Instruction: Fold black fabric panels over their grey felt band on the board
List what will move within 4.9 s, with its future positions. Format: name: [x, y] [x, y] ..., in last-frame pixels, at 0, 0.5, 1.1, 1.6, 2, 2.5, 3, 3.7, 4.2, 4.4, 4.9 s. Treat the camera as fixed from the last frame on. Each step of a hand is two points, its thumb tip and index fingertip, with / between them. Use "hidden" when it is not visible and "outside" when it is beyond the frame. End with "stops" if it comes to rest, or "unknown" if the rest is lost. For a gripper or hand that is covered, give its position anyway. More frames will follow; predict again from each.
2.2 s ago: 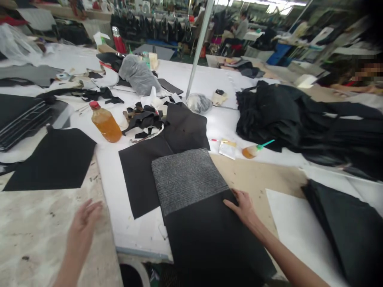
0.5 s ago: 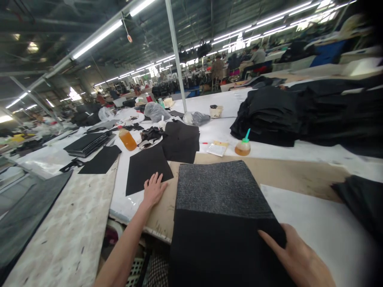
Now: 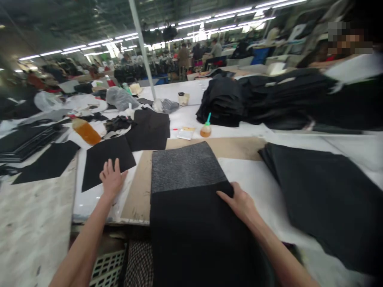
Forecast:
stack of black panels with grey felt band: [190, 188] [195, 194] [196, 200] [191, 194] [194, 199] [193, 184] stops
black fabric panel: [197, 235] [210, 250] [207, 246] [210, 241] [222, 248] [218, 231] [222, 234] [206, 230] [219, 231] [219, 230] [223, 229]
left hand: [131, 169]/[122, 160] [181, 228]/[187, 217] [168, 230]/[167, 209] unknown
right hand: [222, 192]/[229, 188] [228, 202]/[232, 196] [234, 229]/[235, 208] [238, 220]/[241, 206] [245, 230]/[243, 213] [265, 253]/[242, 227] [238, 216]/[231, 206] [228, 213]/[227, 206] [232, 209]/[230, 211] [236, 209]/[233, 202] [243, 204]/[236, 203]

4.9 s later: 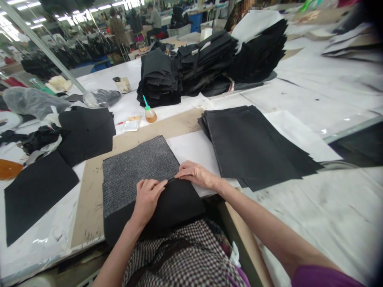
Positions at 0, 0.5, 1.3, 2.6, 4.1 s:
black fabric panel: [166, 207] [167, 207] [156, 215] [138, 222] [139, 220]
left hand: [161, 188]/[166, 182] [160, 190]/[169, 185] [147, 198]/[152, 191] [108, 223]/[118, 212] [121, 216]/[128, 206]
right hand: [180, 177]/[175, 179] [182, 181]/[177, 181] [169, 195]/[158, 187] [140, 210]/[129, 204] [139, 210]/[129, 204]

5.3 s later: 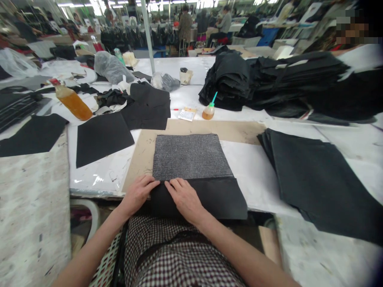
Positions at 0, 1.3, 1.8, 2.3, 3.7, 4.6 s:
black fabric panel: [197, 198] [197, 200] [193, 202] [245, 186] [334, 186] [334, 186]
black fabric panel: hidden hidden hidden [185, 207] [212, 200] [221, 200]
left hand: [153, 188]/[161, 183] [168, 191]/[166, 185] [172, 194]/[170, 186] [171, 173]/[170, 159] [181, 185]/[181, 172] [213, 179]/[214, 176]
right hand: [171, 192]/[165, 183] [238, 188]/[229, 181] [204, 193]/[206, 181] [307, 170]/[300, 173] [229, 184]/[227, 177] [235, 179]/[229, 175]

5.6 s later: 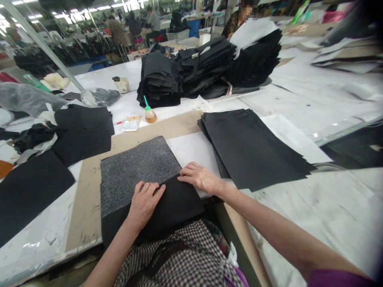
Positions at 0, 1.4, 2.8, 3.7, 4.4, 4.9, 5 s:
black fabric panel: [165, 207] [148, 222] [144, 220] [153, 212] [145, 222] [236, 169] [254, 150]
left hand: [157, 193]/[165, 187] [139, 206]/[146, 198] [95, 231]/[104, 219] [103, 229]/[109, 217] [102, 230]/[103, 228] [115, 200]/[116, 193] [134, 194]/[135, 189]
right hand: [184, 182]/[178, 180] [160, 202]/[149, 193] [119, 223]/[111, 215] [121, 223]/[114, 216] [150, 204]/[149, 196] [271, 128]/[268, 136] [284, 127]/[284, 134]

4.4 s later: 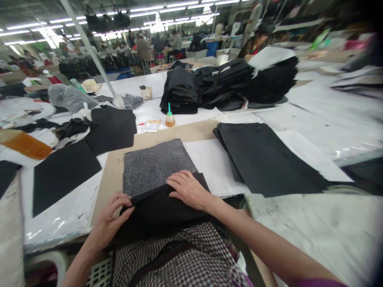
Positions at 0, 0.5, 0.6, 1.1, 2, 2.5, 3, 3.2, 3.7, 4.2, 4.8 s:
black fabric panel: [165, 209] [249, 172] [267, 159] [264, 161] stops
black fabric panel: hidden [185, 203] [185, 203] [186, 195] [176, 198] [186, 195] [187, 193] [187, 194] [183, 195] [173, 201] [164, 206]
left hand: [130, 207]/[129, 207] [143, 184]/[143, 179] [159, 181]/[158, 178] [180, 181]/[180, 181] [128, 194]/[125, 186] [182, 181]/[182, 174] [180, 179]/[185, 177] [181, 180]/[186, 178] [181, 181]/[186, 178] [163, 187]/[169, 183] [159, 190]/[164, 185]
right hand: [170, 193]/[169, 187] [286, 137]/[283, 144] [299, 139]/[299, 146] [269, 149]/[265, 144] [188, 180]/[186, 178] [193, 177]/[189, 171] [195, 173]/[191, 175] [195, 176]/[191, 177] [198, 178]/[194, 176] [187, 186]/[178, 177] [173, 192]/[166, 184]

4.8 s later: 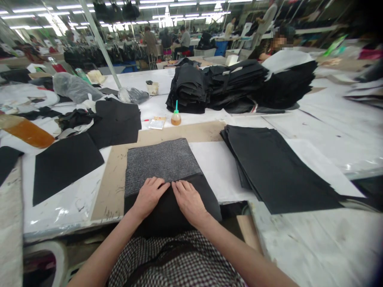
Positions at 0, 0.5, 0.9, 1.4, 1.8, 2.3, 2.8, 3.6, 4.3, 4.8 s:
left hand: [163, 190]/[168, 185] [143, 197]/[152, 191] [140, 199]/[148, 191] [128, 204]/[137, 194] [123, 205]/[131, 196] [115, 205]/[123, 196] [125, 204]/[131, 195] [112, 211]/[121, 203] [136, 205]/[135, 195] [133, 213]/[135, 211]
right hand: [178, 193]/[171, 184] [173, 195]/[163, 186] [155, 199]/[150, 191] [149, 200]/[141, 193] [140, 203]/[134, 195] [140, 203]/[132, 196] [139, 203]/[132, 195] [139, 203]/[132, 196] [199, 187]/[189, 178] [172, 194]/[171, 185]

